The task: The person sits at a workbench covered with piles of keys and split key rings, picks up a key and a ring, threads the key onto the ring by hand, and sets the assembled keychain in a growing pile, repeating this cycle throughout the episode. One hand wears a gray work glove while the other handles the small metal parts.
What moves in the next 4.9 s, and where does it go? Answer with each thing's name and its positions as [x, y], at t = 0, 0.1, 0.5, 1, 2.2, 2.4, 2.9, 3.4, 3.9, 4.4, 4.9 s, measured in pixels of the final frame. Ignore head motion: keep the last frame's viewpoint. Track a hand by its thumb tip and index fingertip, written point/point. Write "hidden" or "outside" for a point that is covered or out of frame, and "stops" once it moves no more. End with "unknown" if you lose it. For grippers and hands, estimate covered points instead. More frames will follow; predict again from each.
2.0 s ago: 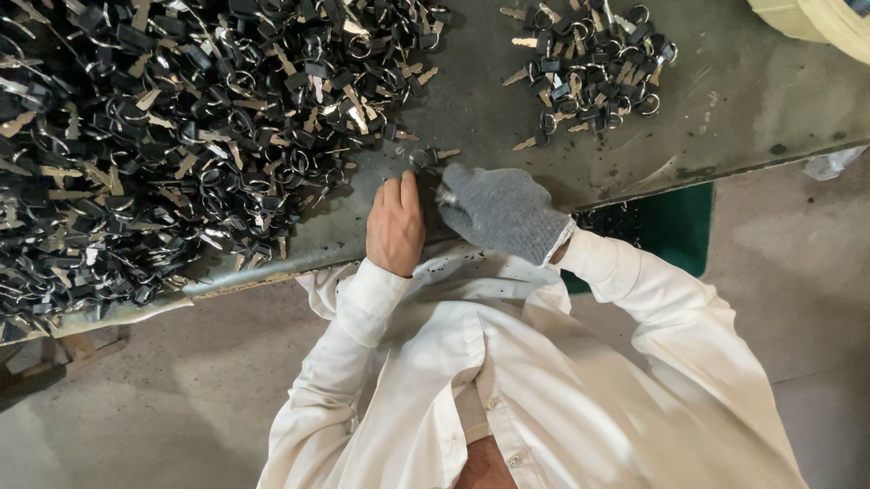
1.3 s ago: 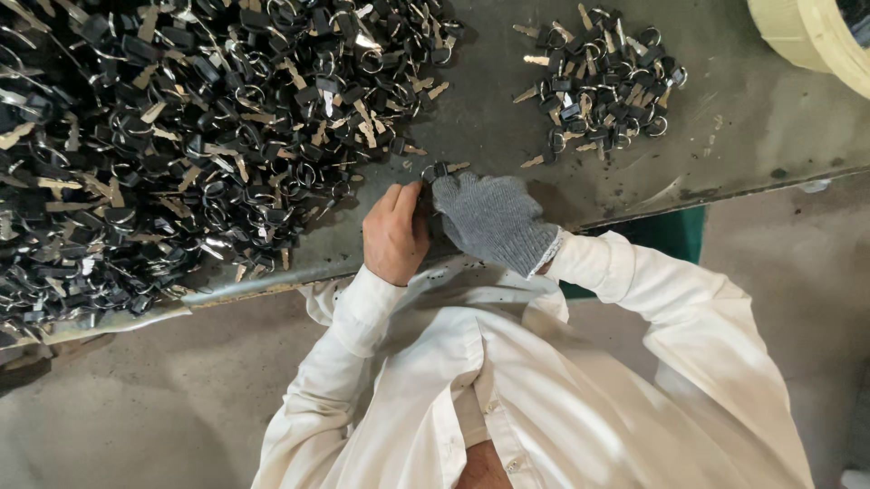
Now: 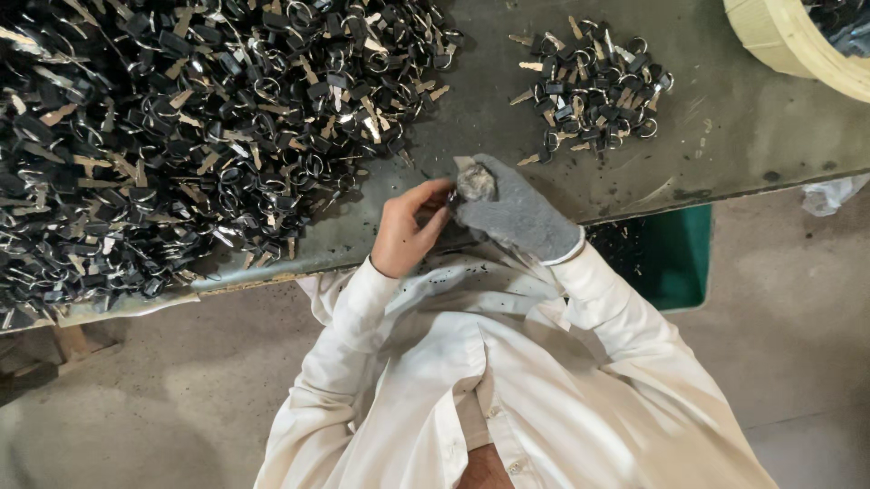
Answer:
small blade tool with wrapped handle: [474, 181] [482, 174] [453, 194] [449, 185] [476, 180] [506, 145] [444, 199] [443, 198] [443, 197] [460, 195] [479, 193]
black-headed keys on a split ring: [450, 198] [447, 190] [441, 172] [436, 169] [456, 162] hidden hidden hidden hidden hidden hidden
black-headed keys on a split ring: hidden hidden hidden hidden [393, 140] [407, 172] [422, 177] [422, 179] [425, 180] [428, 179] [433, 183]
left hand: [449, 210]/[454, 181] [440, 202]/[437, 185] [427, 205]/[426, 189] [423, 203]/[419, 173] [413, 172]/[402, 135] [411, 194]/[415, 170] [421, 203]/[414, 189] [419, 207]/[419, 196] [418, 211]/[419, 196] [419, 212]/[423, 185] [405, 200]/[422, 160]
right hand: [466, 207]/[466, 169] [469, 199]/[480, 158] [449, 202]/[465, 186] [448, 203]/[463, 177] [463, 182]/[474, 158] [496, 151]/[507, 135] [439, 211]/[456, 194] [434, 217]/[450, 200] [440, 210]/[453, 190] [449, 218]/[455, 196] [463, 210]/[478, 182]

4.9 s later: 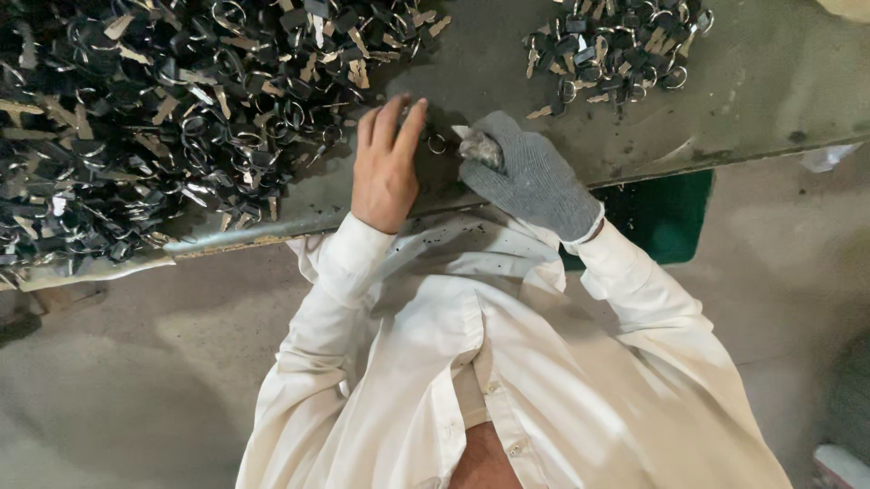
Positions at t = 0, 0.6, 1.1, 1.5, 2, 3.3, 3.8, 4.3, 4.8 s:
small blade tool with wrapped handle: [480, 148] [443, 150] [487, 128] [490, 134] [457, 146] [447, 148] [444, 140] [443, 148] [444, 161]
black-headed keys on a split ring: [430, 137] [431, 138] [445, 139] [451, 143] hidden hidden hidden hidden hidden
black-headed keys on a split ring: hidden hidden hidden [375, 114] [418, 148] [437, 135] [430, 136] [432, 135] [439, 138]
left hand: [397, 153]/[417, 108] [413, 169]/[418, 150] [428, 166]/[424, 149] [385, 142]/[392, 109] [432, 147]/[419, 142] [420, 161]/[422, 144] [416, 152]/[411, 140] [413, 159]/[416, 138] [420, 167]/[419, 148]
right hand: [461, 167]/[479, 135] [443, 162]/[457, 138] [472, 143]/[492, 116] [465, 153]/[489, 110] [443, 172]/[453, 120] [446, 155]/[460, 138] [446, 156]/[458, 138] [444, 158]/[459, 139] [445, 174]/[463, 155]

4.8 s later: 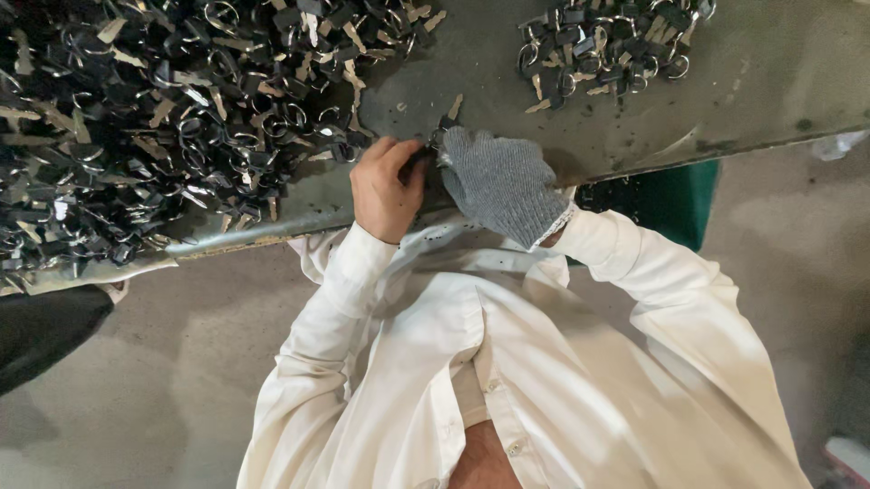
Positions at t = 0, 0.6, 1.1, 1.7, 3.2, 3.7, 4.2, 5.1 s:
small blade tool with wrapped handle: [443, 158] [438, 162] [494, 140] [470, 156] [456, 165] [475, 119] [474, 117] [431, 155]
black-headed keys on a split ring: [438, 134] [437, 133] [453, 153] [430, 129] [436, 149] [433, 122] hidden hidden
black-headed keys on a split ring: hidden hidden hidden hidden hidden hidden [375, 129] [422, 137]
left hand: [419, 164]/[418, 144] [416, 170]/[421, 143] [443, 180]/[444, 158] [433, 156]/[424, 146] [426, 163]/[433, 129] [419, 185]/[425, 143] [378, 151]/[374, 134] [403, 170]/[403, 153]
right hand: [445, 171]/[462, 151] [444, 178]/[446, 149] [477, 159]/[499, 133] [461, 170]/[480, 151] [443, 173]/[454, 145] [453, 143]/[472, 114] [460, 132]/[472, 101] [428, 164]/[440, 140]

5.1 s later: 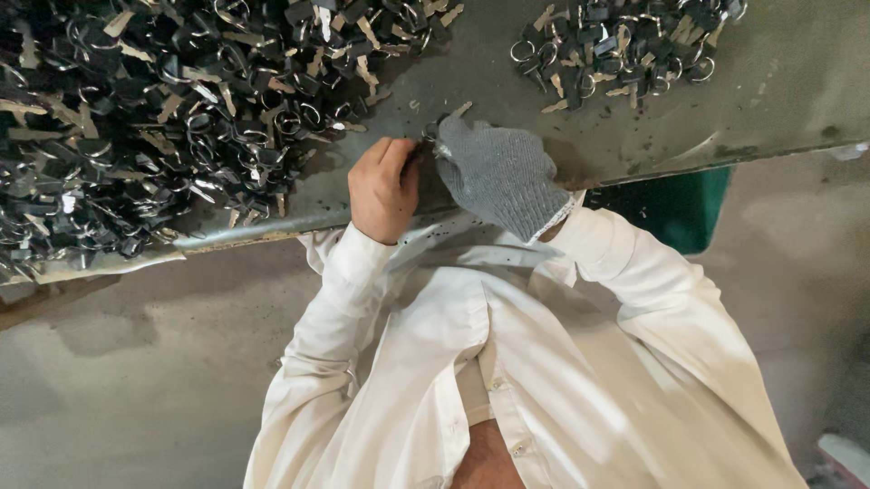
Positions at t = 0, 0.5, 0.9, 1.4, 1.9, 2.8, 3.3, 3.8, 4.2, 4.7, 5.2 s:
small blade tool with wrapped handle: [442, 151] [440, 147] [441, 153] [443, 154] [447, 156] [489, 118] [442, 135] [450, 143] [456, 150] [462, 144] [453, 137]
left hand: [413, 165]/[413, 148] [413, 163]/[413, 144] [413, 154]/[404, 128] [418, 151]/[416, 119] [417, 151]/[425, 122] [430, 150]/[426, 132] [418, 166]/[425, 143] [417, 161]/[422, 132] [424, 150]/[429, 117] [424, 145]/[422, 111] [421, 162]/[427, 133]
right hand: [438, 161]/[451, 135] [435, 160]/[448, 133] [436, 164]/[447, 135] [438, 175]/[447, 141] [438, 171]/[454, 145] [471, 133]/[492, 112] [448, 151]/[461, 127] [456, 156]/[469, 136] [453, 166]/[469, 138] [453, 160]/[471, 135] [455, 144]/[469, 129]

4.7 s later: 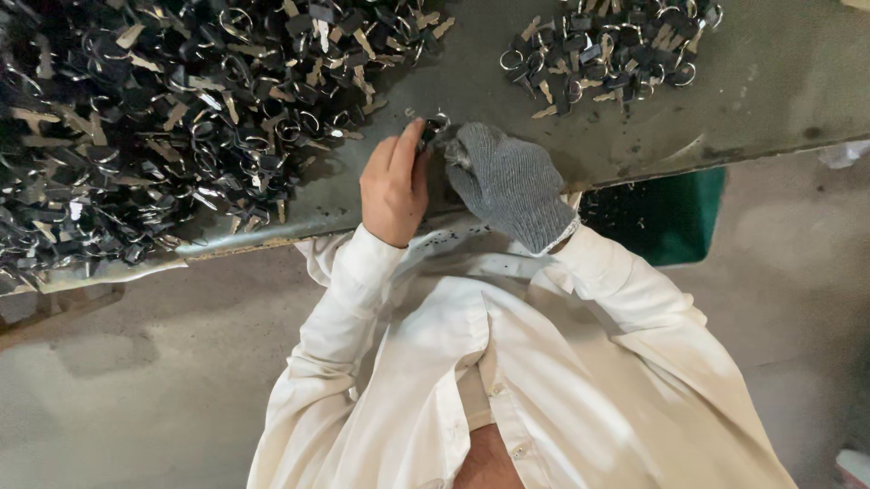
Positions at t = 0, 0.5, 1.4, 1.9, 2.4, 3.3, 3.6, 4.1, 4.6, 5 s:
small blade tool with wrapped handle: [457, 152] [448, 146] [515, 56] [533, 77] outside [372, 116] [435, 96] [385, 130] [456, 156] [474, 146]
black-headed keys on a split ring: [435, 129] [431, 135] [463, 98] hidden hidden hidden hidden hidden hidden hidden
black-headed keys on a split ring: hidden hidden hidden hidden hidden hidden [332, 156] [373, 159] [427, 175] [458, 124]
left hand: [421, 154]/[418, 121] [419, 172]/[423, 143] [420, 102]/[424, 62] [374, 168]/[395, 126] [403, 174]/[368, 110] [402, 176]/[313, 106] [349, 149]/[323, 130] [371, 178]/[368, 153] [433, 179]/[430, 154] [439, 158]/[437, 133]
right hand: [448, 168]/[466, 144] [451, 153]/[464, 138] [488, 78]/[512, 59] [515, 96]/[535, 52] outside [383, 142]/[356, 91] [444, 125]/[428, 75] [395, 159]/[390, 113] [446, 182]/[443, 125] [468, 159]/[484, 128]

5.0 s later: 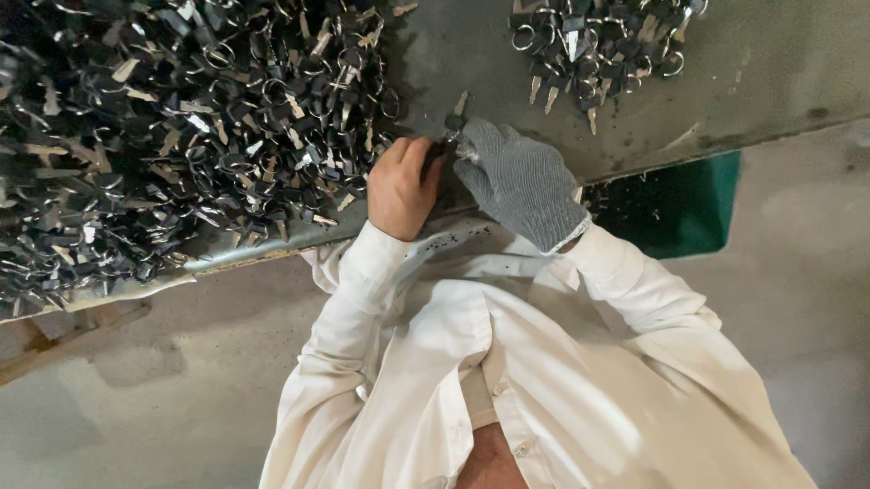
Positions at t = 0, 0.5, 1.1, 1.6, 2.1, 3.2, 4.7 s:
small blade tool with wrapped handle: [466, 149] [454, 153] [472, 150] [496, 126] [465, 160] stops
black-headed keys on a split ring: [451, 129] [448, 138] [443, 141] [462, 143] [455, 129] [449, 131] [442, 118]
left hand: [435, 163]/[431, 139] [430, 172]/[434, 157] [445, 171]/[442, 130] [445, 161]/[446, 141] [433, 166]/[438, 143] [438, 169]/[438, 152] [436, 161]/[440, 133]
right hand: [461, 163]/[474, 132] [462, 164]/[472, 145] [460, 168]/[475, 137] [484, 147]/[503, 116] [463, 167]/[476, 149] [463, 161]/[474, 139] [463, 168]/[478, 147]

